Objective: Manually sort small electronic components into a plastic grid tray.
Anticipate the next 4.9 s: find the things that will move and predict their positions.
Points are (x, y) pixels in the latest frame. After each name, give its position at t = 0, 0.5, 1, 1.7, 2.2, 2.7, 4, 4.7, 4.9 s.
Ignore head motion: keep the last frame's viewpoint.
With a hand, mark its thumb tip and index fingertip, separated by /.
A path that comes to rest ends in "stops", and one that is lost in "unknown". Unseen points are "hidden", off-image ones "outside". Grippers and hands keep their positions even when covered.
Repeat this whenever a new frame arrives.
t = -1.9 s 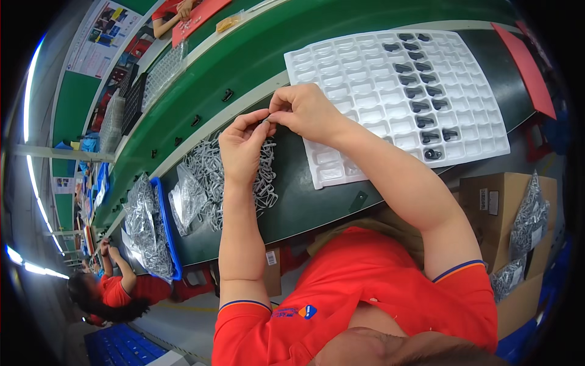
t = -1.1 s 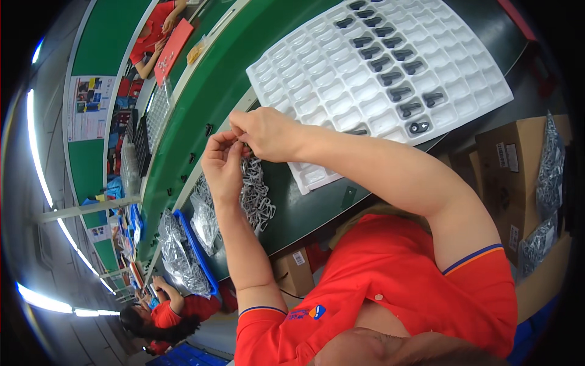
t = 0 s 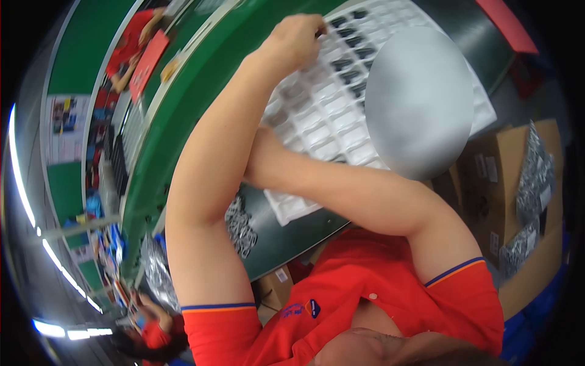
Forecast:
small black plastic part: (319, 33) (224, 119) (151, 283) (157, 282) (174, 262) (172, 263) (273, 123) (221, 127) hidden
gray plastic clip: hidden hidden hidden hidden (180, 262) (174, 262) (273, 124) (221, 127) hidden
left hand: (307, 41)/(307, 32) (215, 118)/(216, 118) (147, 287)/(145, 284) (156, 286)/(153, 282) (171, 264)/(169, 260) (173, 267)/(172, 264) (275, 128)/(271, 115) (217, 129)/(212, 122) (209, 128)/(206, 121)
right hand: (229, 155)/(220, 143) (270, 152)/(262, 155) (187, 296)/(187, 294) (191, 295)/(188, 295) (191, 266)/(189, 265) (179, 266)/(178, 261) (279, 121)/(284, 117) (259, 162)/(261, 162) (235, 196)/(232, 193)

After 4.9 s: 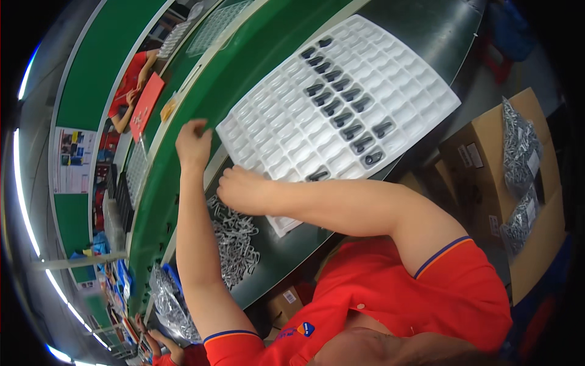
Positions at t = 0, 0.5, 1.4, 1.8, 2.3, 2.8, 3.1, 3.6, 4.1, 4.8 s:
small black plastic part: (308, 52) (266, 85) (279, 120) (292, 128) (296, 133) (266, 103) hidden hidden hidden hidden
small black plastic part: (324, 42) (324, 42) (324, 42) (324, 42) (324, 42) (324, 42) (324, 42) (409, 42) (413, 41) (417, 42)
gray plastic clip: hidden hidden (287, 132) (291, 130) (296, 134) (268, 104) hidden hidden hidden hidden
left hand: (206, 132)/(203, 124) (261, 86)/(262, 80) (275, 122)/(271, 115) (291, 136)/(286, 123) (292, 136)/(292, 127) (262, 106)/(260, 98) (256, 93)/(253, 83) (403, 39)/(409, 36) (413, 44)/(417, 41) (421, 46)/(418, 44)
right hand: (233, 198)/(230, 195) (188, 252)/(176, 245) (295, 129)/(295, 129) (298, 126)/(301, 125) (299, 131)/(302, 129) (300, 147)/(304, 144) (289, 160)/(289, 156) (437, 262)/(436, 240) (492, 324)/(486, 302) (485, 239)/(467, 212)

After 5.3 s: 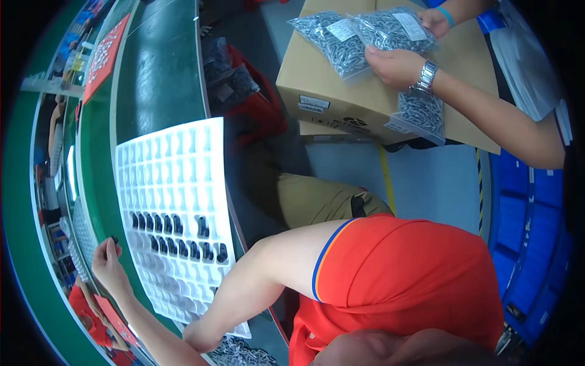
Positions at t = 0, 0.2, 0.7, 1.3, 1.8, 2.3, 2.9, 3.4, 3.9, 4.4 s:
small black plastic part: (114, 241) (127, 312) (192, 346) (195, 347) (183, 336) (175, 335) (175, 335) hidden hidden hidden
small black plastic part: (154, 244) (154, 244) (154, 244) (154, 244) (154, 244) (154, 244) (154, 244) (154, 244) (150, 239) (163, 347)
gray plastic clip: hidden hidden hidden (196, 341) (185, 333) hidden hidden hidden hidden hidden
left hand: (110, 242)/(111, 239) (128, 315)/(127, 312) (197, 339)/(188, 335) (200, 340)/(190, 338) (189, 339)/(182, 337) (208, 345)/(204, 346) (218, 348)/(210, 348) (167, 313)/(164, 311) (147, 244)/(145, 237) (161, 346)/(160, 345)
right hand: (196, 357)/(189, 355) (205, 341)/(201, 339) (190, 343)/(188, 338) (193, 336)/(191, 333) (192, 334)/(190, 332) (210, 329)/(210, 330) (223, 346)/(221, 347) (229, 349)/(228, 347) (191, 339)/(183, 341) (201, 357)/(202, 354)

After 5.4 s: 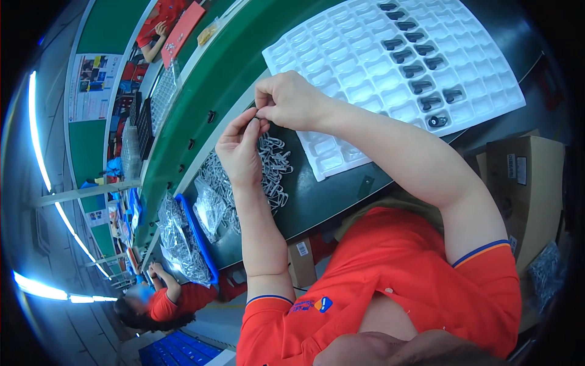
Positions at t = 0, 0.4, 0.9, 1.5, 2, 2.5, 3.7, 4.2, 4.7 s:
small black plastic part: (259, 116) (244, 87) hidden hidden hidden hidden hidden hidden hidden
left hand: (256, 121)/(251, 109) (237, 92)/(237, 83) (255, 61)/(255, 41) (518, 270)/(540, 278) unknown
right hand: (262, 111)/(263, 103) (257, 107)/(265, 94) (200, 78)/(219, 64) (507, 282)/(500, 277) unknown

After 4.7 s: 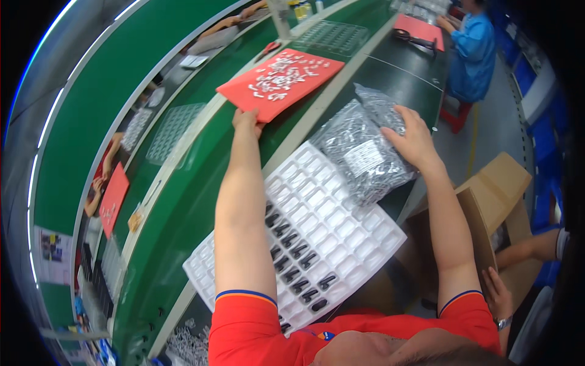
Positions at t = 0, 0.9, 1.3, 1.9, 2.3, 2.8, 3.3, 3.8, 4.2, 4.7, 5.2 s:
small black plastic part: (274, 321) (274, 321) (274, 321) (274, 321) (274, 321) (274, 321) (274, 321) (274, 321) (274, 321) (269, 321) (195, 319)
red foam pad with white parts: (281, 82) (136, 172) (132, 197) (137, 197) stops
left hand: (256, 106)/(248, 101) (136, 205)/(129, 204) (125, 225)/(123, 226) (195, 268)/(188, 257) (189, 314)/(186, 306) (192, 314)/(191, 309) (188, 318)/(186, 313) (198, 317)/(193, 314) (207, 309)/(193, 299) (263, 315)/(266, 308) (190, 315)/(188, 311)
right hand: (388, 130)/(399, 107) (416, 230)/(415, 213) (384, 271)/(384, 257) (273, 199)/(268, 197) (267, 196)/(264, 194) (250, 197)/(248, 194) (245, 195)/(244, 191) (240, 224)/(238, 219) (207, 312)/(204, 307) (219, 284)/(206, 277) (196, 314)/(198, 317)

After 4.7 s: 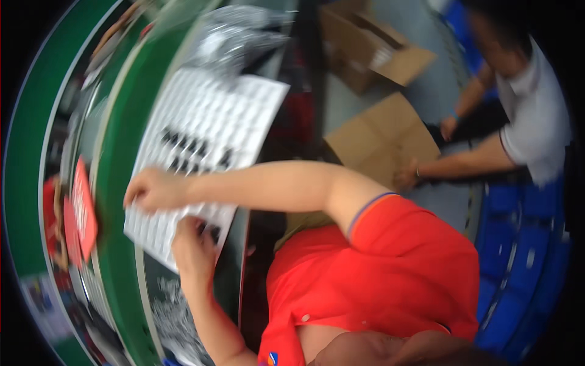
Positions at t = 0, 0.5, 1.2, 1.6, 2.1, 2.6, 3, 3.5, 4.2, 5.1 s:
small black plastic part: (201, 229) (145, 266) (157, 260) (161, 260) (150, 274) (158, 273) (161, 270) hidden hidden hidden
metal tweezers: hidden hidden hidden hidden hidden (99, 180) (106, 167) (218, 190) (412, 152) (385, 166)
left hand: (201, 231)/(200, 222) (143, 268)/(142, 266) (163, 259)/(156, 254) (167, 256)/(159, 250) (155, 275)/(150, 271) (172, 276)/(162, 272) (173, 280)/(165, 275) (157, 278)/(155, 278) (151, 266)/(148, 270) (152, 266)/(149, 267)
right hand: (142, 206)/(131, 207) (135, 250)/(139, 253) (158, 250)/(160, 249) (164, 251)/(164, 248) (118, 217)/(118, 214) (104, 175)/(102, 175) (114, 157)/(115, 157) (215, 202)/(211, 194) (412, 154)/(414, 152) (382, 170)/(383, 173)

